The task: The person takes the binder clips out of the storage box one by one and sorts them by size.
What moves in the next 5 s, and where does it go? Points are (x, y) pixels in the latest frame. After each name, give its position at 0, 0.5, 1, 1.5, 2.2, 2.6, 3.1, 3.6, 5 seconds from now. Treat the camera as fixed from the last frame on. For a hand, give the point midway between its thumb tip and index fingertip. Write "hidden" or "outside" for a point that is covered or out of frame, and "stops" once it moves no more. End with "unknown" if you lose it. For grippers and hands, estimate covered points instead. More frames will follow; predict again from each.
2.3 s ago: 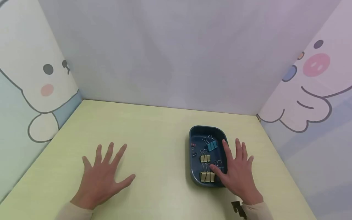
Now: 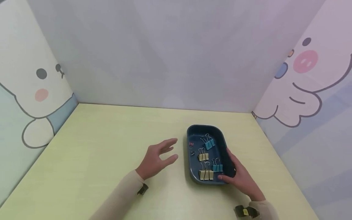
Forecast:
small blue binder clip: (193, 153) (193, 153) hidden hidden hidden hidden hidden (188, 143) hidden
left hand: (177, 149) (189, 147) (198, 149) (198, 153) (202, 153) (202, 151) (200, 152) (186, 144) (145, 147)

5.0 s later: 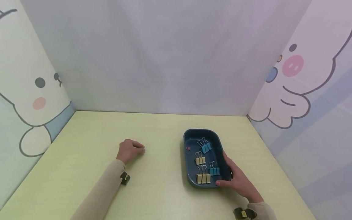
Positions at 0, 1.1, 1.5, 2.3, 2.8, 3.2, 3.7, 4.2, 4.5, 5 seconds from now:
left hand: (142, 151) (136, 150) (136, 153) (141, 155) (135, 154) (132, 153) (132, 148) (150, 146) (170, 146) (194, 145)

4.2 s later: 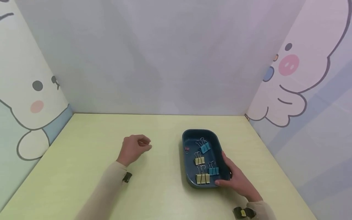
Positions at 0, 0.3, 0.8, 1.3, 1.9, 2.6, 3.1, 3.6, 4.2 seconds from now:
medium yellow binder clip: (200, 160) (200, 160) (200, 160) (200, 160) (200, 160) (201, 160) (200, 150) (168, 144) (149, 154)
left hand: (149, 146) (169, 147) (193, 145) (200, 151) (199, 156) (201, 156) (197, 144) (163, 144) (143, 150)

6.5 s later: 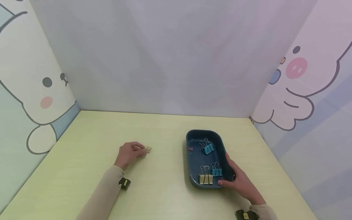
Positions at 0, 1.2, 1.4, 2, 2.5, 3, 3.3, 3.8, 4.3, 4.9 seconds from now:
large yellow binder clip: (206, 178) (206, 178) (206, 178) (206, 178) (206, 178) (206, 178) (206, 178) (206, 179) (207, 164) (182, 150)
left hand: (143, 152) (139, 151) (138, 151) (159, 151) (196, 160) (208, 165) (207, 167) (209, 170) (206, 156) (175, 145)

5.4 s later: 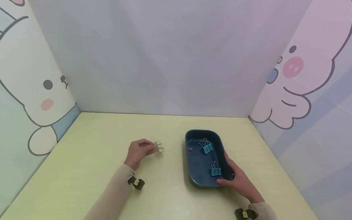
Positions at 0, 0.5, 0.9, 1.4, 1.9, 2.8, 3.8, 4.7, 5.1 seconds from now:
left hand: (154, 147) (152, 152) (154, 153) (155, 155) (156, 156) (156, 153) (158, 146) (195, 146) (196, 144)

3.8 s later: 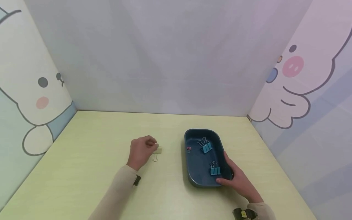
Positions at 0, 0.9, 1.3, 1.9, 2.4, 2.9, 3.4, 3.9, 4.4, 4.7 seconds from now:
small pink binder clip: (189, 148) (189, 148) hidden hidden hidden (203, 147) (200, 147) (191, 149) (177, 152) (164, 156)
left hand: (157, 146) (194, 145) (196, 144) (195, 147) (195, 145) (203, 147) (199, 147) (189, 149) (175, 155) (161, 159)

